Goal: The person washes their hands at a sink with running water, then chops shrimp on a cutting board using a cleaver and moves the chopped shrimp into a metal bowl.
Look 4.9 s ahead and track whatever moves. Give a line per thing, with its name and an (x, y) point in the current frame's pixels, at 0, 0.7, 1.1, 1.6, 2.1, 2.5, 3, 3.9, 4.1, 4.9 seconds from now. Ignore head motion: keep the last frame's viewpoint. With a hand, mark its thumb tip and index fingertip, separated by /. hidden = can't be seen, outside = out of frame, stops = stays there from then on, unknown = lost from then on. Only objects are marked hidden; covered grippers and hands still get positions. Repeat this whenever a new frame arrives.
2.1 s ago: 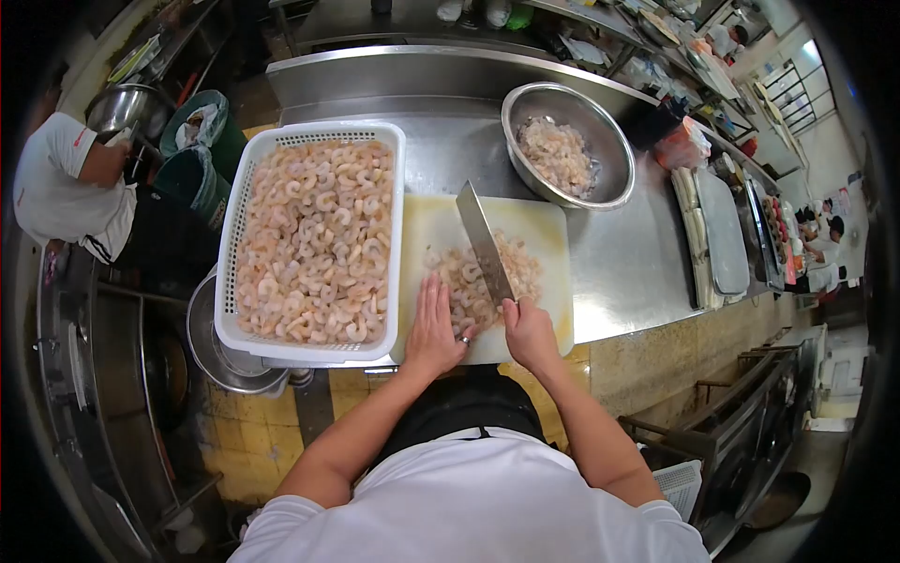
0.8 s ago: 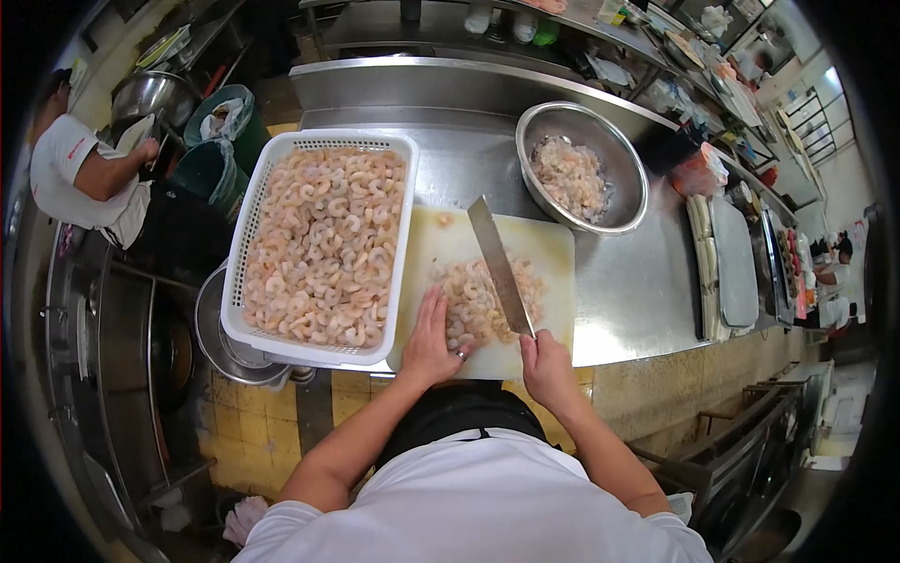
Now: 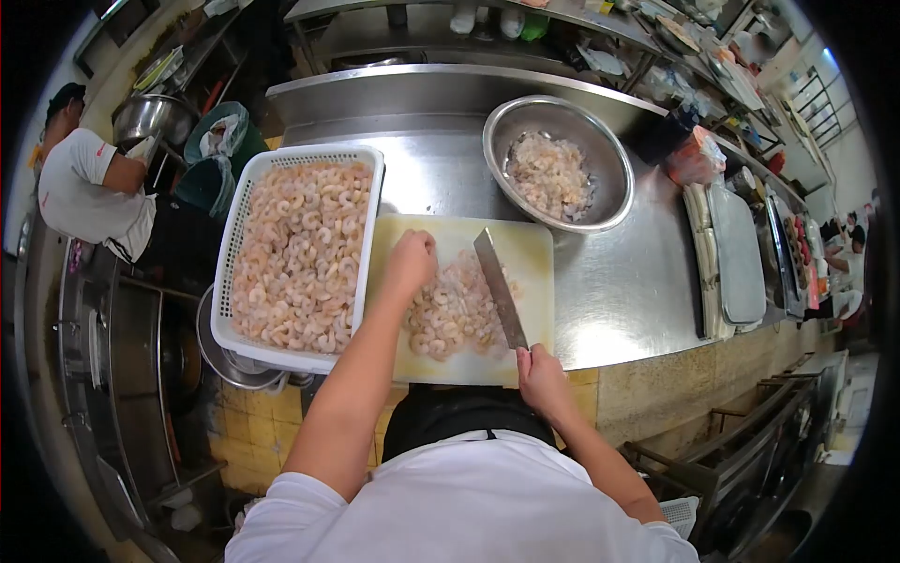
steel cleaver: (501, 291) (456, 279) (448, 286) (446, 290) (454, 298) (457, 303) (468, 286) (463, 297) (457, 293) (454, 288)
left hand: (429, 249)/(431, 244) (409, 308)/(401, 293) (430, 352)/(419, 334) (441, 361)/(438, 357) (437, 361)/(436, 358) (439, 364)/(436, 358) (440, 363)/(435, 357) (440, 361)/(437, 358) (441, 360)/(438, 357) (434, 359)/(432, 346)
right hand: (521, 349)/(532, 363) (487, 341)/(502, 353) (480, 349)/(496, 360) (481, 349)/(498, 358) (492, 348)/(508, 357) (497, 354)/(514, 361) (502, 349)/(516, 359) (504, 345)/(521, 352) (497, 355)/(514, 361) (471, 358)/(485, 373)

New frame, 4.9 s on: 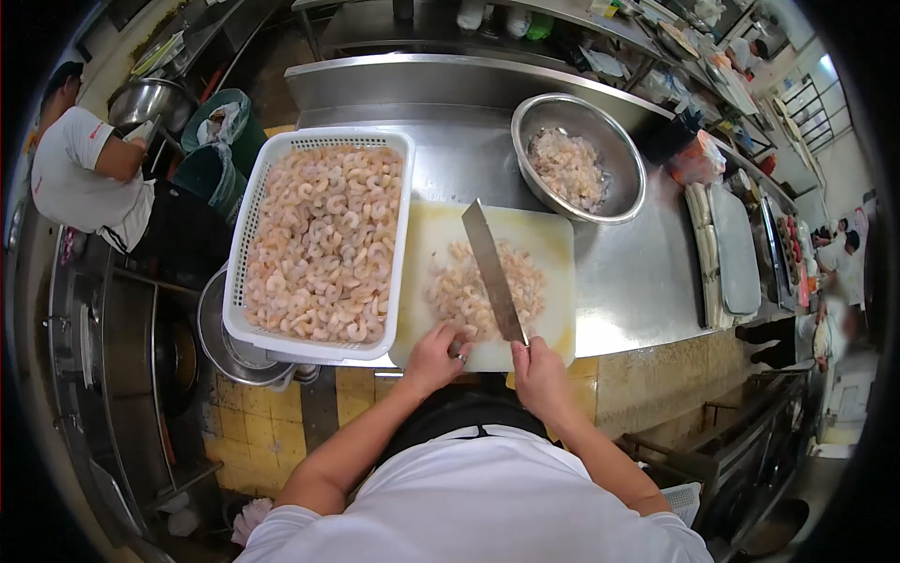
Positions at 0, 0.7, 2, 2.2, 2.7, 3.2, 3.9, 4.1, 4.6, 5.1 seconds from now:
left hand: (468, 346)/(466, 333) (465, 350)/(463, 332) (473, 345)/(476, 331) (455, 331)/(446, 311) (463, 349)/(458, 326) (472, 361)/(465, 332) (471, 341)/(467, 327) (473, 340)/(466, 326) (482, 342)/(478, 329) (479, 341)/(474, 324)
right hand: (514, 341)/(524, 357) (506, 330)/(514, 343) (521, 330)/(532, 339) (514, 325)/(527, 334) (517, 344)/(528, 356) (511, 340)/(520, 353) (511, 340)/(523, 349) (511, 336)/(523, 345) (522, 343)/(534, 354) (527, 350)/(538, 362)

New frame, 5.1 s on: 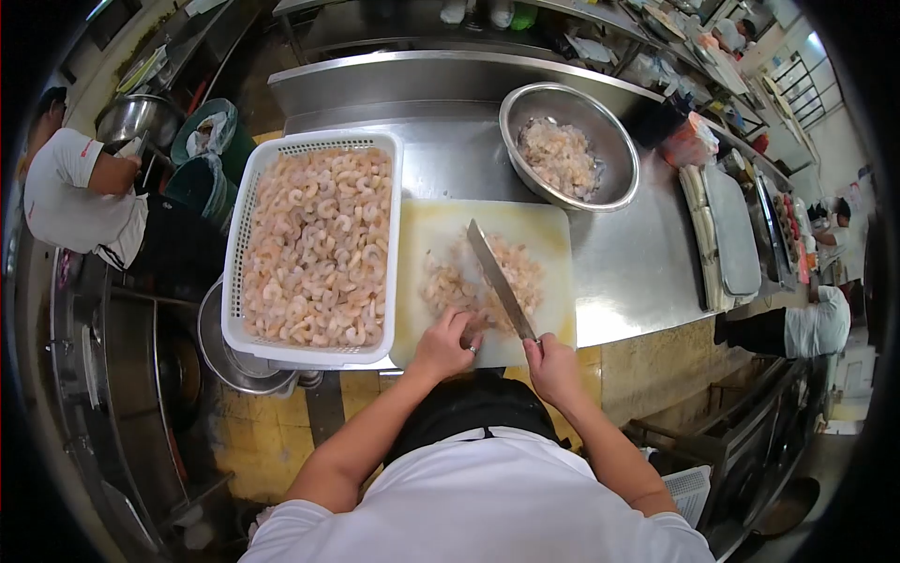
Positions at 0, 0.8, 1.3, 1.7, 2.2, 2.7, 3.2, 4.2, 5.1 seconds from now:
steel cleaver: (501, 280) (484, 268) (492, 265) (490, 269) (489, 261) (485, 267) (489, 265) (477, 250) (489, 264)
left hand: (478, 337)/(473, 320) (460, 339)/(464, 325) (468, 341)/(474, 331) (461, 331)/(460, 318) (442, 313)/(437, 291) (452, 322)/(451, 303) (463, 330)/(465, 313) (460, 326)/(458, 318) (444, 285)/(428, 258)
right hand: (527, 344)/(539, 355) (506, 328)/(519, 338) (519, 328)/(532, 340) (514, 335)/(527, 345) (504, 331)/(515, 343) (504, 330)/(515, 342) (510, 323)/(522, 336) (499, 320)/(511, 330) (507, 320)/(519, 331)

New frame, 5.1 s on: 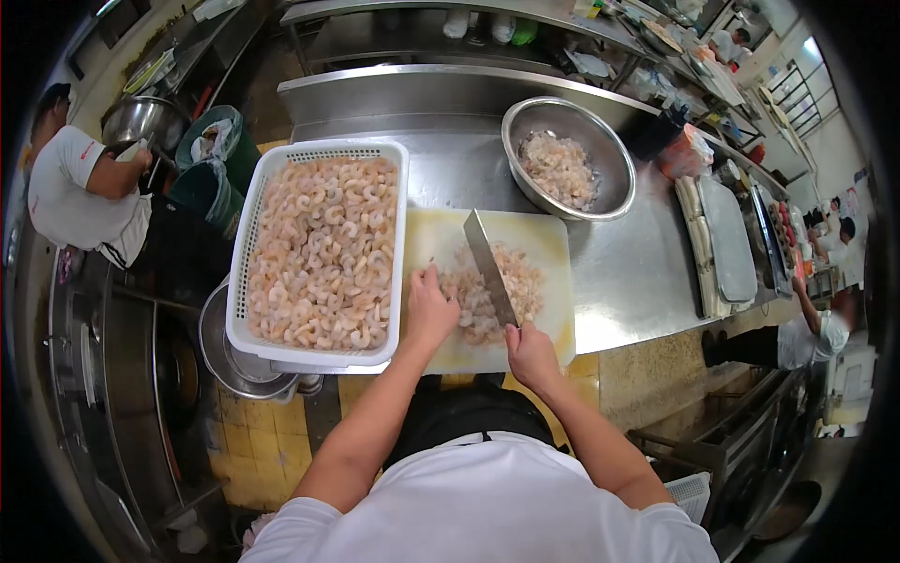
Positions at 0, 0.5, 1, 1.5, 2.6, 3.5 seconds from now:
steel cleaver: (491, 270) (486, 268) (478, 266) (472, 269) (480, 284) (493, 298)
left hand: (447, 291)/(432, 265) (454, 309)/(443, 287) (444, 307)/(440, 299) (440, 313)/(438, 303) (438, 312)/(433, 301) (441, 310)/(440, 295)
right hand: (508, 324)/(519, 336) (510, 323)/(523, 334) (504, 330)/(518, 340) (498, 330)/(510, 339) (514, 343)/(529, 349) (531, 349)/(544, 357)

